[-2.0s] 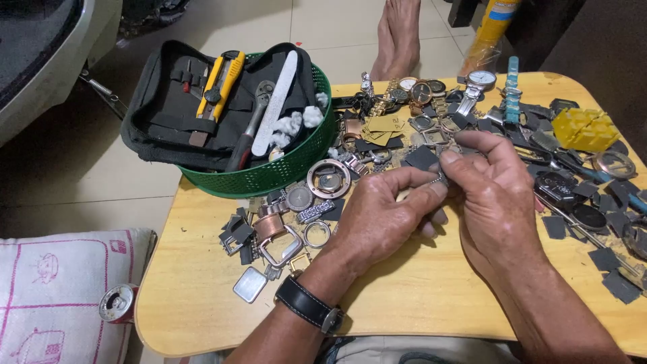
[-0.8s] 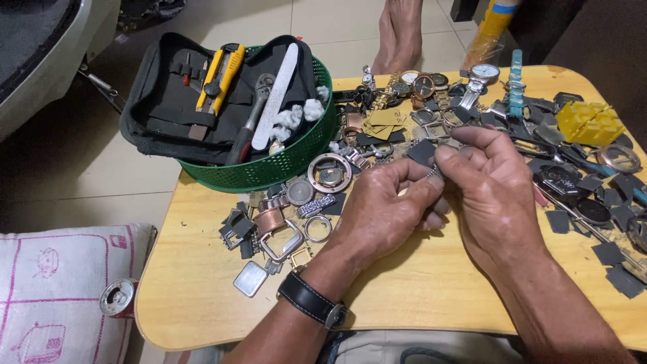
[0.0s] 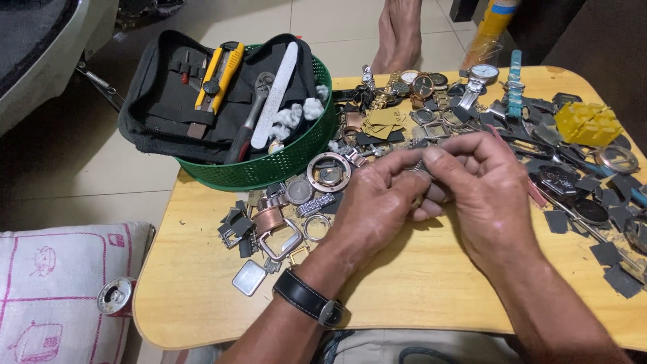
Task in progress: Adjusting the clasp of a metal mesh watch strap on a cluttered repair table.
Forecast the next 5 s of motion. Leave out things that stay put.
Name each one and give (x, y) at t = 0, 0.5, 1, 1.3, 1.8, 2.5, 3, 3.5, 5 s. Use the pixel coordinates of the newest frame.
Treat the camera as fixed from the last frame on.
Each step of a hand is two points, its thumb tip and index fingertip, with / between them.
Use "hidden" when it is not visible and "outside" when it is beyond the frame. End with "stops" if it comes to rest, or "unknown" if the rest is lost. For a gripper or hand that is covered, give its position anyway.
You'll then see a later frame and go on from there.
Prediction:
gold-cased watch with silver metal strap: (420, 170) (428, 176) (428, 176) (429, 175) (426, 175) (433, 179) (436, 179) (429, 169) (430, 174)
left hand: (425, 179)/(439, 156) (428, 187)/(427, 154) (432, 192)/(437, 190) (439, 188)/(441, 189) (433, 187)/(441, 184) (436, 192)/(444, 190) (438, 193)/(446, 191) (427, 180)/(435, 178) (432, 189)/(442, 193)
right hand: (437, 156)/(438, 147) (440, 155)/(453, 133) (441, 158)/(462, 129) (450, 152)/(463, 126) (443, 158)/(458, 127) (445, 156)/(456, 129) (452, 150)/(458, 131) (452, 146)/(453, 135) (446, 151)/(458, 130)

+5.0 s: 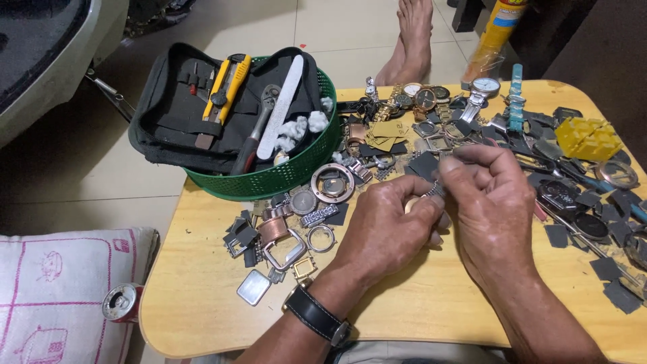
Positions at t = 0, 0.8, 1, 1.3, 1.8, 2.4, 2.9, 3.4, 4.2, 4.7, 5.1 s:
gold-cased watch with silver metal strap: (432, 192) (420, 197) (425, 198) (428, 196) (429, 194) (434, 193) (428, 197) (418, 194) (432, 193) (426, 195) (435, 198)
left hand: (434, 207)/(444, 211) (419, 203)/(440, 191) (425, 209)/(445, 196) (426, 205)/(444, 194) (427, 205)/(443, 193) (433, 212)/(444, 203) (431, 212)/(444, 213) (418, 208)/(436, 189) (434, 209)/(441, 203) (427, 210)/(440, 192) (430, 212)/(445, 202)
right hand: (447, 170)/(459, 149) (426, 182)/(425, 161) (432, 180)/(434, 157) (435, 179)/(444, 152) (435, 167)/(440, 155) (444, 161)/(448, 153) (439, 172)/(447, 148) (424, 183)/(432, 146) (442, 165)/(445, 152) (439, 174)/(452, 143) (447, 165)/(457, 140)

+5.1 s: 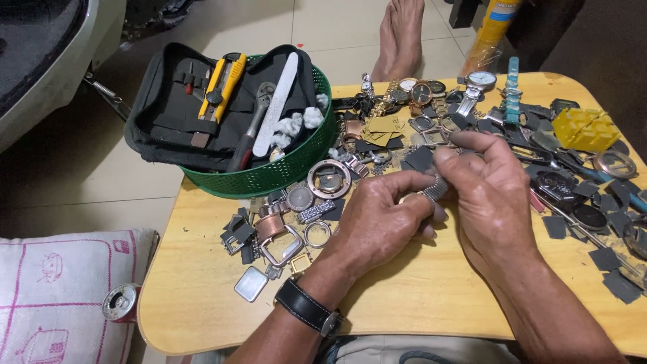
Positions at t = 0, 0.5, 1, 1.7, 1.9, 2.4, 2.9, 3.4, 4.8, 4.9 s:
gold-cased watch with silver metal strap: (432, 191) (433, 191) (418, 174) (413, 184) (409, 185) (419, 181) (418, 184) (433, 188) (424, 186) (423, 187)
left hand: (427, 205)/(442, 195) (437, 207)/(443, 201) (419, 181)/(425, 186) (416, 192)/(418, 166) (419, 190)/(416, 169) (428, 194)/(428, 184) (424, 196)/(424, 188) (433, 206)/(433, 190) (430, 200)/(430, 196) (428, 200)/(430, 200)
right hand: (443, 158)/(454, 133) (447, 159)/(453, 136) (439, 160)/(441, 144) (426, 167)/(432, 150) (421, 175)/(423, 156) (435, 165)/(445, 143) (430, 171)/(443, 144) (448, 158)/(452, 143) (439, 162)/(448, 136) (436, 166)/(446, 135)

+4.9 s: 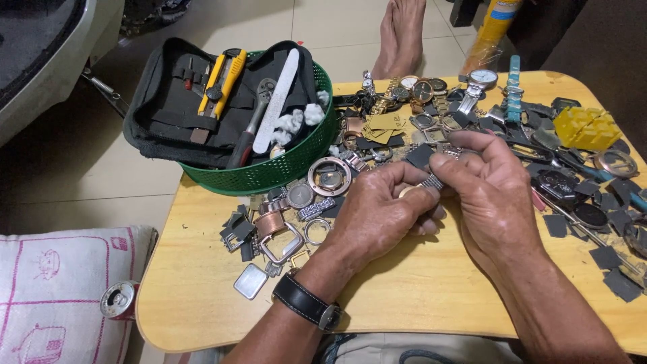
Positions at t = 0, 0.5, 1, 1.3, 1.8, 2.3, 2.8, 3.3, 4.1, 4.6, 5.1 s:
gold-cased watch with silver metal strap: (427, 184) (434, 187) (437, 185) (416, 170) (415, 178) (422, 183) (424, 185) (431, 185) (437, 190) (431, 191) (430, 186)
small dark sandpaper piece: hidden hidden hidden (452, 157) (425, 152) (426, 160) (429, 165) hidden hidden hidden hidden
left hand: (432, 198)/(434, 197) (434, 201)/(438, 198) (437, 201)/(439, 195) (421, 182)/(421, 167) (425, 189)/(418, 152) (430, 195)/(422, 163) (427, 200)/(425, 166) (426, 202)/(426, 182) (436, 205)/(438, 195) (434, 204)/(437, 202) (428, 198)/(435, 196)
right hand: (441, 163)/(451, 133) (453, 153)/(453, 136) (462, 148)/(459, 138) (464, 144)/(461, 140) (430, 167)/(441, 141) (434, 159)/(434, 150) (440, 164)/(456, 141) (446, 158)/(455, 142) (456, 154)/(461, 140) (446, 164)/(461, 136) (448, 160)/(454, 139)

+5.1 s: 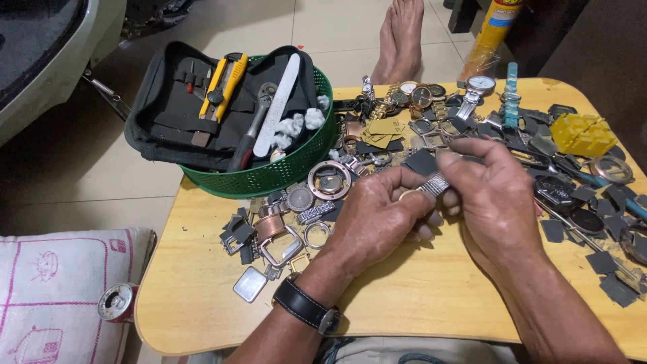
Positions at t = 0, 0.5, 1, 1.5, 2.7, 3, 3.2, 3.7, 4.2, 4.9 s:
gold-cased watch with silver metal strap: (429, 188) (416, 177) (411, 178) (413, 178) (408, 179) (404, 173) (406, 176) (404, 183) stops
small dark sandpaper piece: hidden (460, 161) (422, 157) (422, 170) (421, 162) stops
left hand: (427, 201)/(434, 199) (416, 188)/(422, 177) (415, 186)/(423, 173) (419, 186)/(428, 177) (416, 180)/(425, 182) (409, 173)/(419, 171) (414, 178)/(425, 183) (413, 180)/(422, 188) (413, 180)/(422, 185) (411, 178)/(420, 176)
right hand: (446, 163)/(453, 142) (468, 147)/(465, 139) (432, 169)/(442, 150) (430, 173)/(436, 157) (430, 168)/(431, 160) (426, 171)/(427, 163) (428, 168)/(429, 161) (423, 171)/(429, 163) (427, 169)/(431, 159) (422, 176)/(420, 165)

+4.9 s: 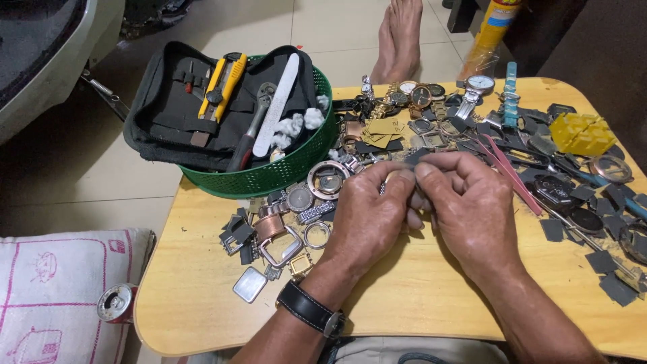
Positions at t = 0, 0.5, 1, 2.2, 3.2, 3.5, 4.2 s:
gold-cased watch with silver metal strap: (402, 181) (411, 180) (428, 185) (434, 190) (416, 175) (411, 177) (426, 189)
small dark sandpaper piece: (417, 162) (421, 160) hidden hidden (447, 161) (419, 155) hidden
left hand: (411, 178)/(420, 176) (421, 182)/(428, 188) (427, 194)/(434, 193) (426, 201)/(434, 199) (415, 181)/(423, 184) (409, 186)/(426, 162) (427, 196)/(424, 162)
right hand: (422, 176)/(420, 165) (428, 171)/(440, 145) (448, 161)/(457, 146) (463, 157)/(468, 140) (460, 153)/(452, 147) (426, 171)/(425, 149) (442, 164)/(450, 145)

